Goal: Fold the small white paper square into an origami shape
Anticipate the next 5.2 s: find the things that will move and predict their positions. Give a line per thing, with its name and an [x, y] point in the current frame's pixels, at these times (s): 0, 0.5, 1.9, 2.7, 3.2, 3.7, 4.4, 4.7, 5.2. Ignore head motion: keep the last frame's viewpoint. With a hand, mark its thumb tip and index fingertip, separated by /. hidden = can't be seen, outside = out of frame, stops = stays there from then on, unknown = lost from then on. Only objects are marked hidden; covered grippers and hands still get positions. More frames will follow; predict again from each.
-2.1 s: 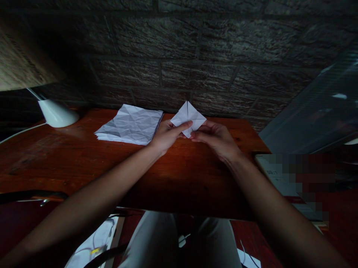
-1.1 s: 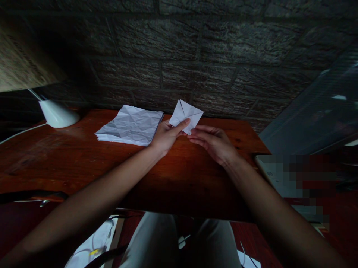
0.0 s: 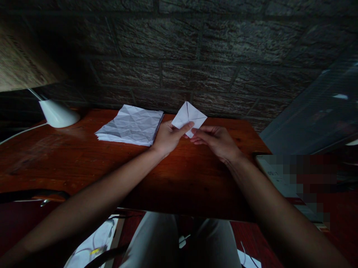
left hand: [197, 122]/[191, 127] [196, 125]/[192, 127] [193, 123]/[189, 123] [196, 122]/[190, 127] [195, 125]/[191, 126] [191, 122]/[188, 123] stops

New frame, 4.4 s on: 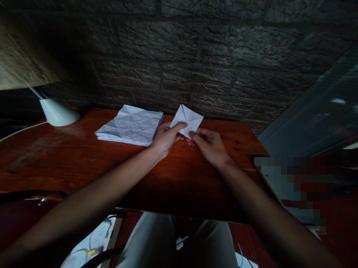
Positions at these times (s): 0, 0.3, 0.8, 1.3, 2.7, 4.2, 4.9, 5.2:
small folded white paper square: [186, 121] [187, 122] [186, 121] [187, 122] [187, 121] [190, 119] stops
left hand: [189, 124]/[187, 126] [191, 126]/[187, 124] [190, 124]/[188, 125] [193, 127]/[188, 129] [193, 125]/[188, 129] [195, 127]/[192, 128] [194, 130]/[190, 128] [192, 130]/[189, 126]
right hand: [186, 133]/[188, 138] [186, 132]/[188, 139] [185, 133]/[187, 140] [187, 132]/[189, 139] [188, 127]/[186, 139] [192, 128]/[192, 137] [192, 129]/[193, 135] [192, 128]/[193, 133]

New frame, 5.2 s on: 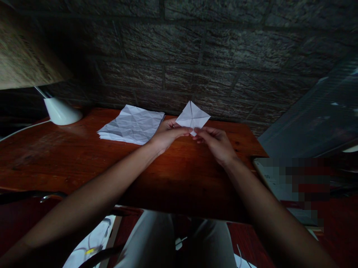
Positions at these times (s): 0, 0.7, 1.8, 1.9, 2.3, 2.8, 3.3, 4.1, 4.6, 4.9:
small folded white paper square: [193, 118] [192, 120] [190, 120] [190, 121] [191, 119] [191, 119] [191, 120] [195, 133] [197, 131] [201, 130]
left hand: [193, 130]/[190, 127] [194, 130]/[189, 128] [192, 129]/[186, 125] [192, 130]/[187, 126] [194, 129]/[186, 127] [194, 127]/[182, 130] [194, 126]/[187, 128] [200, 135]/[199, 132] [198, 130]/[197, 132] [197, 134]/[197, 137]
right hand: [193, 129]/[194, 134] [194, 131]/[195, 133] [187, 136]/[190, 132] [187, 137]/[190, 132] [190, 133]/[192, 131] [190, 133]/[192, 132] [191, 131]/[194, 131] [196, 126]/[199, 124] [199, 124]/[202, 122] [199, 124]/[202, 122]

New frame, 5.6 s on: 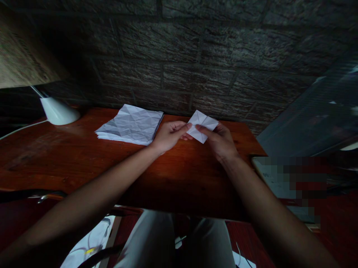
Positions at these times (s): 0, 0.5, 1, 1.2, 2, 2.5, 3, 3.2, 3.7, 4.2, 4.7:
left hand: [194, 124]/[192, 131] [194, 128]/[193, 131] [195, 127]/[192, 132] [193, 127]/[191, 132] [188, 117]/[182, 135] [194, 124]/[186, 137] [194, 123]/[184, 139] [195, 125]/[185, 139] [195, 123]/[184, 137] [194, 125]/[186, 134] [196, 127]/[191, 129]
right hand: [194, 126]/[198, 121] [194, 126]/[196, 124] [196, 124]/[197, 125] [193, 125]/[195, 126] [194, 123]/[195, 127] [192, 126]/[193, 127] [191, 127]/[191, 128] [191, 127]/[191, 128] [191, 127]/[191, 127] [194, 123]/[194, 127] [193, 125]/[194, 128]

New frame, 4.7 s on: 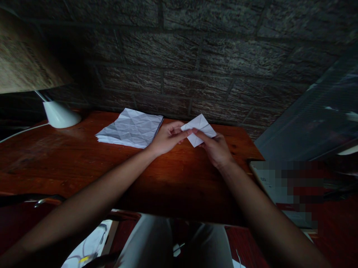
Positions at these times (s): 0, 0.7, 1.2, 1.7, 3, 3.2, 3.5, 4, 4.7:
left hand: [194, 132]/[190, 133] [184, 132]/[190, 129] [186, 136]/[192, 134] [188, 138]/[193, 119] [188, 131]/[186, 126] [188, 130]/[185, 126] [188, 131]/[185, 125] [190, 132]/[187, 127] [190, 131]/[188, 123]
right hand: [191, 130]/[193, 133] [196, 128]/[199, 126] [198, 127]/[196, 124] [196, 130]/[200, 125] [197, 129]/[198, 124] [195, 131]/[196, 126] stops

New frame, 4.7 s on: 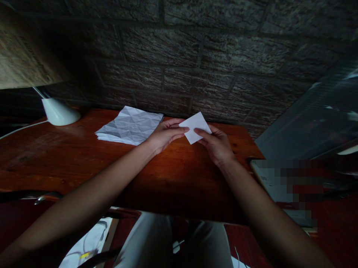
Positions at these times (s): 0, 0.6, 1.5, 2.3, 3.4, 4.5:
small folded white paper square: [195, 128] [191, 126] [188, 126] [188, 129] stops
left hand: [190, 129]/[189, 122] [186, 124]/[183, 120] [187, 124]/[185, 120] [189, 124]/[189, 122] [189, 126]/[188, 123] [189, 132]/[186, 129]
right hand: [193, 130]/[196, 126] [202, 121]/[199, 126] [192, 132]/[195, 129] [189, 135]/[191, 131] [189, 132]/[190, 131] [195, 131]/[192, 128]

